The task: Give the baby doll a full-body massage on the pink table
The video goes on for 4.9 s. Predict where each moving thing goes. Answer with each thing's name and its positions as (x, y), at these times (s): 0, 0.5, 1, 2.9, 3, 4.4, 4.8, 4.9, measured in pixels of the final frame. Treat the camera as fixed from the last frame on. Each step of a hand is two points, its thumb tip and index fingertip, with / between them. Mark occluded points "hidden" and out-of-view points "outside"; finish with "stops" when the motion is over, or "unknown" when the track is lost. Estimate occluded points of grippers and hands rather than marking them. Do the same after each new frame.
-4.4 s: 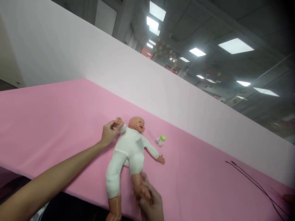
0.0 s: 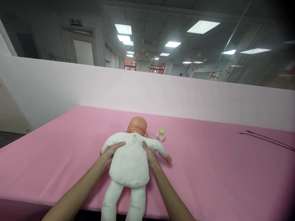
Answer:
baby doll in white outfit: (130, 163) (130, 160) (131, 156) stops
right hand: (144, 139)/(145, 132) (139, 141)/(138, 137) (142, 146)/(140, 148) (147, 132)/(147, 124) (146, 132)/(146, 124) (117, 170)/(127, 145) (138, 137)/(138, 133) (138, 138)/(139, 134)

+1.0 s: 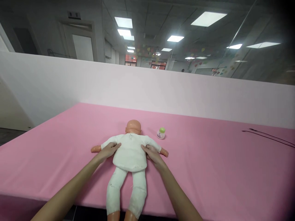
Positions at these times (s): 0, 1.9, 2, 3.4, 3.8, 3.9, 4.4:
right hand: (142, 144)/(140, 147) (147, 131)/(147, 122) (147, 131)/(146, 122) (117, 169)/(127, 144) (138, 136)/(138, 131) (138, 136)/(139, 132) (138, 140)/(137, 144)

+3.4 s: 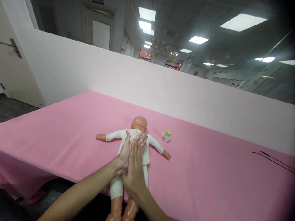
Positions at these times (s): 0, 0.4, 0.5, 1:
right hand: (123, 161)/(136, 140) (146, 134)/(146, 129) (146, 134)/(146, 130) (143, 138)/(141, 141)

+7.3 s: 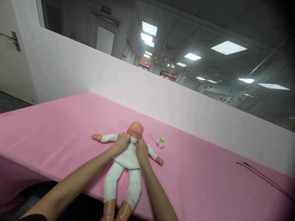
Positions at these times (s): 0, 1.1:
left hand: (127, 140)/(128, 144) (125, 151)/(126, 156)
right hand: (138, 143)/(135, 144) (133, 153)/(130, 157)

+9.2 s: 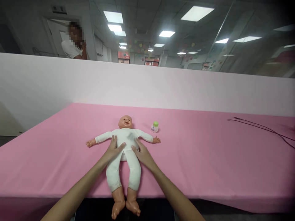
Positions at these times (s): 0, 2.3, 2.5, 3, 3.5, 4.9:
left hand: (125, 142)/(118, 136) (113, 137)/(129, 127) (120, 128)/(134, 130) (120, 114)/(119, 112) (125, 118)/(123, 117) (122, 118)/(124, 118)
right hand: (133, 146)/(135, 138) (110, 153)/(118, 130) (124, 136)/(126, 125) (137, 118)/(137, 117) (130, 119)/(130, 118) (133, 119)/(132, 118)

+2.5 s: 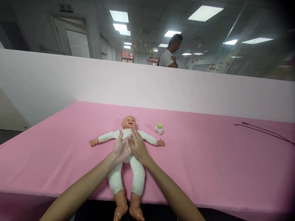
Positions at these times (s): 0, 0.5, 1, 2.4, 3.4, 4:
left hand: (124, 129)/(138, 131) (124, 114)/(123, 112) (129, 118)/(127, 117) (126, 118)/(128, 118) (130, 126)/(125, 119) (130, 128)/(125, 119)
right hand: (128, 137)/(130, 126) (141, 119)/(141, 118) (134, 119)/(133, 118) (137, 120)/(135, 119) (131, 128)/(136, 120) (131, 128)/(136, 120)

